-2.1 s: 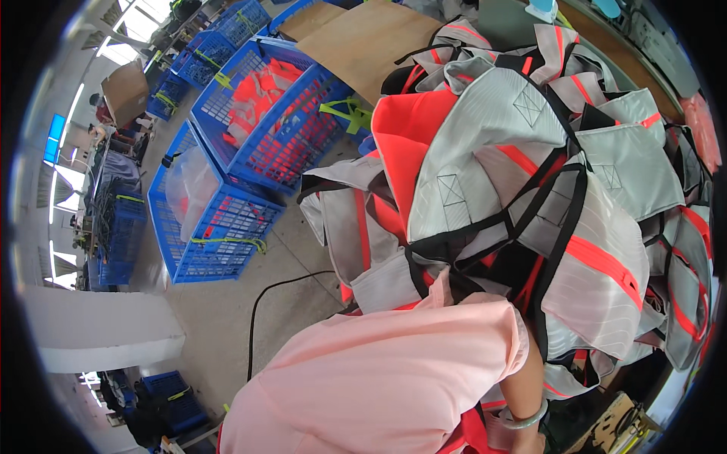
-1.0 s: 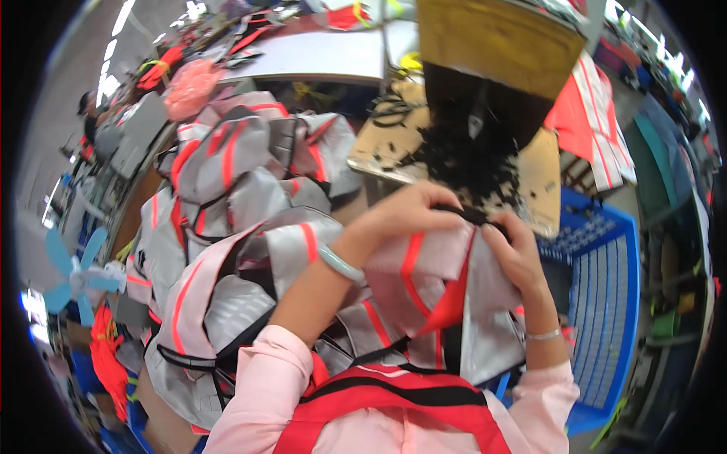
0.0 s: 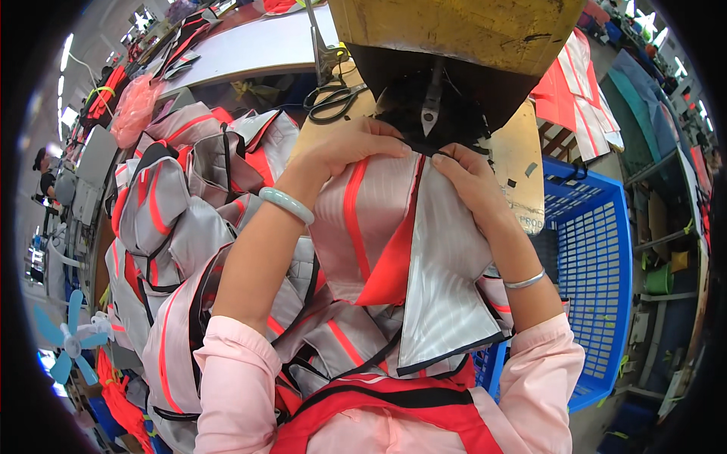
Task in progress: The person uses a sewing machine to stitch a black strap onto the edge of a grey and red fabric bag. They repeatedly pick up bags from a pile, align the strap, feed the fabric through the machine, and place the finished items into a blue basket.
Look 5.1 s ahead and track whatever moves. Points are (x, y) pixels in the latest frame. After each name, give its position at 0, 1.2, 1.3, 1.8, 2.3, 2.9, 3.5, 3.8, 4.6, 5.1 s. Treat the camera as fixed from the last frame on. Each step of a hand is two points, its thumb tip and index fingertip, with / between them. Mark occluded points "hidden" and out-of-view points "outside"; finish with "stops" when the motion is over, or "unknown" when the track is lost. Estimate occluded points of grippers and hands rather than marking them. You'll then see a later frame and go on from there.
grey fabric bag piece with red stripe: (403, 238) (400, 232) (400, 232) (425, 276) (472, 317) (473, 318) (445, 287) (436, 261) (434, 240) (434, 247)
grey fabric bag piece with stitched squares: (187, 329) (187, 329) (187, 329) (187, 329) (187, 329) (204, 332) (372, 251) (371, 209) (375, 167) (367, 169)
left hand: (406, 151)/(404, 145) (406, 135)/(406, 133) (403, 133)/(404, 132) (407, 228)/(408, 204) (514, 296)/(518, 281) (413, 293)/(418, 274) (401, 215)/(404, 203) (402, 172)/(394, 167) (407, 138)/(398, 135) (394, 140)/(389, 138)
right hand: (438, 159)/(433, 164) (441, 142)/(436, 147) (444, 143)/(440, 147) (553, 264)/(550, 263) (429, 283)/(431, 266) (428, 296)/(436, 280) (444, 223)/(443, 214) (434, 181)/(433, 183) (438, 148)/(433, 153) (452, 159)/(450, 160)

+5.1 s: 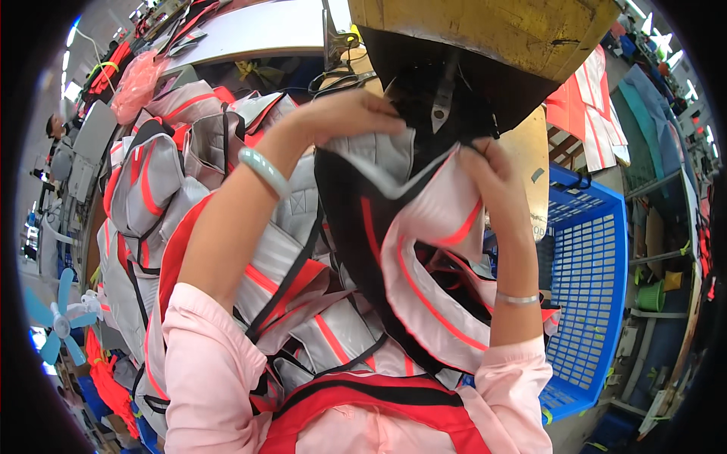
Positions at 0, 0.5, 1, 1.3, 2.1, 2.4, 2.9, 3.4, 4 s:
grey fabric bag piece with red stripe: (432, 244) (438, 328) stops
grey fabric bag piece with stitched squares: (369, 159) (381, 317) (342, 323) (340, 295) (352, 264) (352, 257) (355, 248) (355, 243) (348, 254)
left hand: (401, 131)/(395, 129) (411, 250)/(420, 234) (404, 242)/(403, 218) (396, 197)/(398, 186) (413, 167)/(405, 159) (410, 160)/(400, 149) (411, 149)/(403, 140) (414, 140)/(406, 136) (404, 154)/(401, 148)
right hand: (461, 157)/(459, 157) (398, 315)/(393, 274) (367, 298)/(362, 280) (434, 223)/(425, 208) (442, 165)/(438, 168) (438, 159)/(435, 165) (439, 149)/(436, 153) (439, 143)/(434, 145) (444, 158)/(440, 162)

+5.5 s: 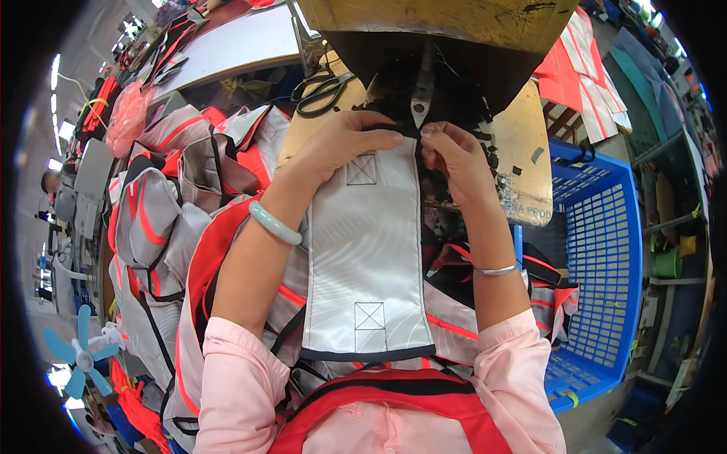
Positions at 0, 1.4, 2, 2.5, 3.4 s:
grey fabric bag piece with stitched squares: (363, 250) (370, 249) (372, 251) (403, 335) (414, 319)
left hand: (397, 140)/(394, 133) (393, 142)/(392, 136) (392, 147)/(392, 145) (476, 247)/(459, 236) (395, 212)/(377, 201)
right hand: (426, 132)/(422, 136) (428, 140)/(426, 144) (462, 131)/(462, 132) (378, 253)/(391, 230) (439, 231)/(449, 209)

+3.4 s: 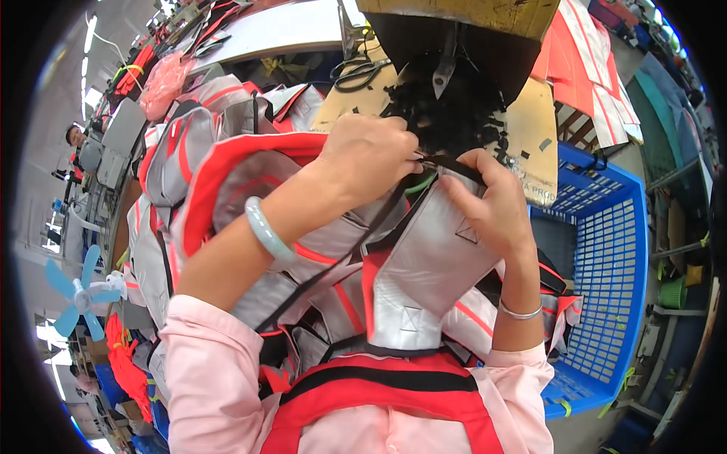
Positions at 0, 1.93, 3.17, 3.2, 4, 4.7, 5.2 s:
grey fabric bag piece with stitched squares: (420, 267) (401, 298) (340, 256) (343, 257) hidden hidden hidden
grey and red fabric bag piece with black trim: hidden hidden hidden hidden (516, 263) (434, 268) (409, 232)
left hand: (413, 166)/(399, 155) (507, 261)/(479, 254) (374, 166)/(388, 147) (386, 173)/(401, 155) (428, 251)/(451, 235) (371, 235)/(405, 221) (342, 224)/(371, 181)
right hand: (450, 183)/(460, 168) (640, 309)/(654, 284) (366, 271)/(370, 259) (366, 275)/(367, 270) (578, 307)/(552, 279) (497, 316)/(562, 245) (435, 220)/(443, 190)

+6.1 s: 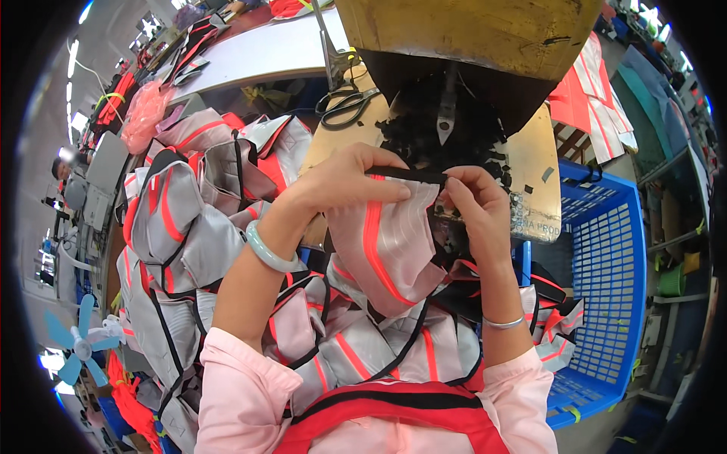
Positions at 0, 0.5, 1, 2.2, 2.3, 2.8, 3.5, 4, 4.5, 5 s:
grey and red fabric bag piece with black trim: (386, 238) (386, 232) (388, 225) (389, 218) (392, 225) (406, 293) (446, 338) (426, 285) (421, 275) (412, 249)
left hand: (401, 195)/(404, 183) (403, 184)/(391, 156) (409, 166)/(396, 149) (406, 161)/(397, 150) (403, 166)/(396, 156) (396, 291)/(398, 250) (452, 301)/(453, 283) (403, 230)/(421, 206) (420, 205)/(420, 195) (425, 163)/(420, 164)
right hand: (450, 185)/(448, 177) (451, 171)/(453, 174) (451, 157)/(449, 160) (464, 141)/(459, 145) (481, 144)/(476, 142) (425, 309)/(423, 275) (457, 309)/(478, 284) (464, 227)/(464, 216) (462, 206)/(459, 201) (460, 169)/(458, 169)

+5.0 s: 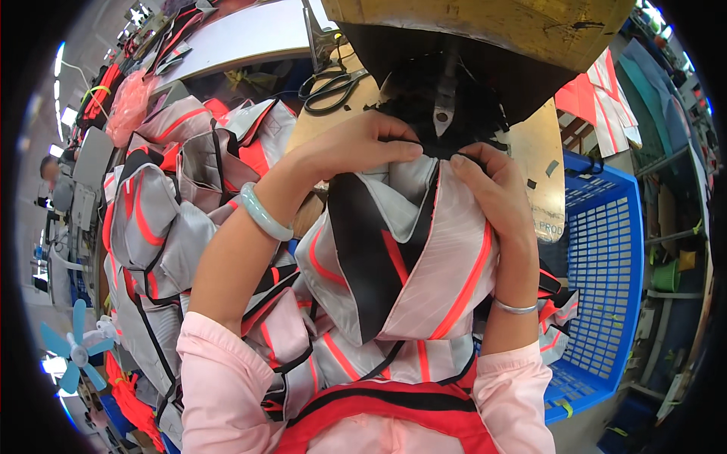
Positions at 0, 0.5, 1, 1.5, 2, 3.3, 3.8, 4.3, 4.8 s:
grey and red fabric bag piece with black trim: (403, 250) (406, 242) (410, 238) (445, 319) (437, 347) (411, 246) (417, 233) (428, 279) (504, 357)
left hand: (419, 155)/(413, 154) (410, 140)/(404, 136) (403, 126)/(400, 124) (475, 266)/(464, 253) (467, 320)/(447, 298) (404, 144)/(393, 146) (402, 129)/(395, 135) (368, 224)/(356, 217) (396, 284)/(404, 275)
right hand: (458, 162)/(456, 161) (455, 147)/(453, 148) (483, 135)/(476, 137) (509, 376)/(516, 355) (467, 334)/(473, 328) (455, 155)/(460, 158) (460, 142)/(464, 145) (519, 224)/(512, 213) (635, 316)/(635, 304)

